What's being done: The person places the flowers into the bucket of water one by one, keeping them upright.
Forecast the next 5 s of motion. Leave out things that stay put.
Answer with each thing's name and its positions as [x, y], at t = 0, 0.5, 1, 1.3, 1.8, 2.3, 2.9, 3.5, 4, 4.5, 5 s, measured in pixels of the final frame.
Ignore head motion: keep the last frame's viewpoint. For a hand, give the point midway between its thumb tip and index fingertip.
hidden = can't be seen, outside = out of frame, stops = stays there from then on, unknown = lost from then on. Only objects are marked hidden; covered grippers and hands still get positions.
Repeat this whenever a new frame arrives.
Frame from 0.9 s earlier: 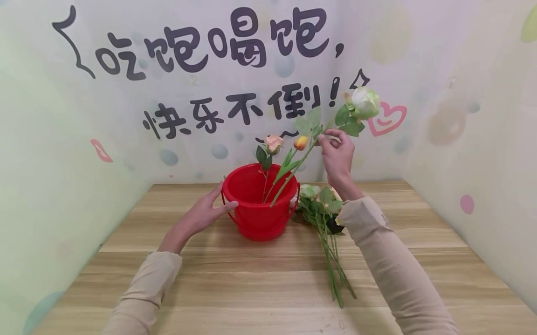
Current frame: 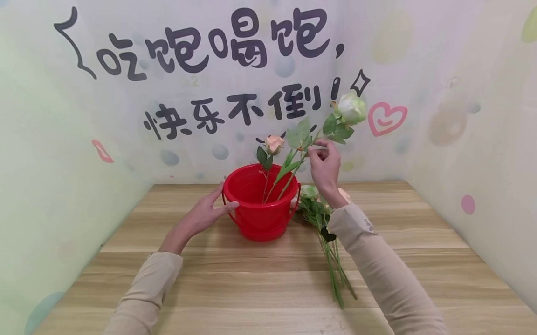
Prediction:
white-green rose: [315, 141] [307, 147] [302, 150] [301, 151] [296, 162] stops
large pink rose: [331, 220] [331, 220] [331, 220] [331, 220] [331, 220] [331, 220] [331, 220] [331, 220] [334, 220] [336, 215] [340, 203]
right hand: [310, 145] [299, 155] [295, 160] [293, 162] [290, 174] [317, 182] [337, 213] [334, 221] [333, 222] [335, 214] [337, 200]

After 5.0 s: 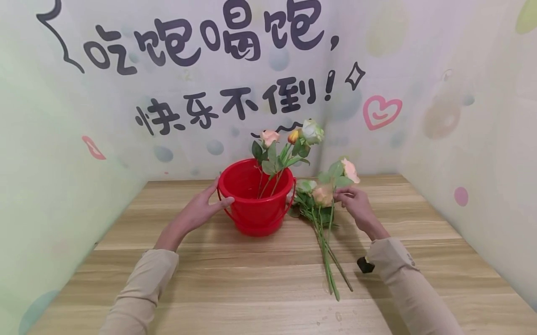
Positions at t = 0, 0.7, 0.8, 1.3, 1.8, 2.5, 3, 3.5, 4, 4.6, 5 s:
large pink rose: [335, 196] [328, 167] [327, 163] [319, 150] [314, 147] [308, 148] [300, 153] [296, 157] [293, 159] [290, 161] [290, 167]
right hand: [333, 194] [326, 165] [325, 162] [319, 147] [315, 140] [307, 146] [298, 153] [294, 158] [291, 161] [288, 164] [288, 173]

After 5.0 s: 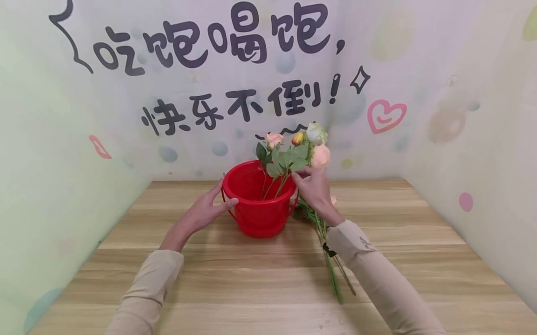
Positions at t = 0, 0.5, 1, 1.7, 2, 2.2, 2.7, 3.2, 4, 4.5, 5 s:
peach rose: [323, 226] [323, 226] [323, 226] [325, 227] [327, 223] [330, 219] [336, 211] [335, 202] [347, 188] [344, 175] [325, 156]
right hand: [292, 175] [311, 189] [328, 213] [325, 223] [327, 219] [330, 216] [336, 207] [335, 199] [348, 182] [347, 167] [328, 151]

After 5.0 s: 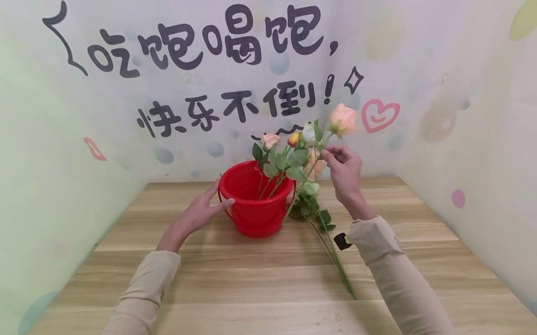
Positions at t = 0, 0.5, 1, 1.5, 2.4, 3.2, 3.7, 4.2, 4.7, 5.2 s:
peach rose: [320, 155] [315, 146] [314, 145] [302, 155] [293, 160] [289, 164] [287, 170] stops
right hand: [323, 150] [320, 139] [317, 138] [302, 152] [293, 160] [288, 165] [306, 172] [327, 207] [322, 221] [320, 224]

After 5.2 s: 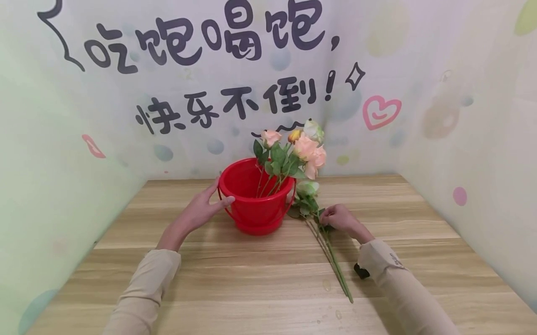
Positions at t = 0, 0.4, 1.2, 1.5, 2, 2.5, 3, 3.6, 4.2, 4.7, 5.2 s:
pale green rose: [321, 220] [326, 219] [343, 187] [343, 178] [339, 167] [334, 156] [334, 148] [332, 148] [321, 153] [312, 158] [303, 162]
right hand: [320, 222] [325, 216] [342, 186] [342, 175] [339, 164] [334, 154] [336, 144] [333, 145] [321, 153] [311, 157] [304, 161]

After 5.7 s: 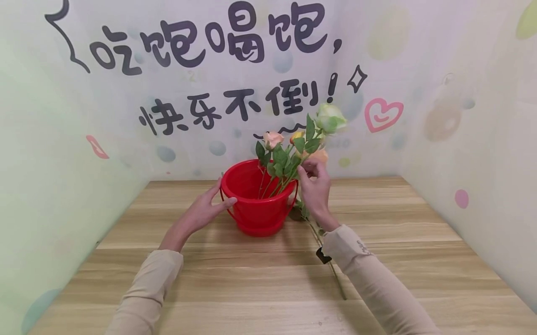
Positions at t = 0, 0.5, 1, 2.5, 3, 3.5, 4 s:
small white rose: [314, 230] [314, 230] [314, 230] [314, 232] [321, 229] [343, 205] [363, 181]
right hand: [300, 165] [292, 173] [311, 185] [319, 244] [324, 237] [339, 216] [353, 194]

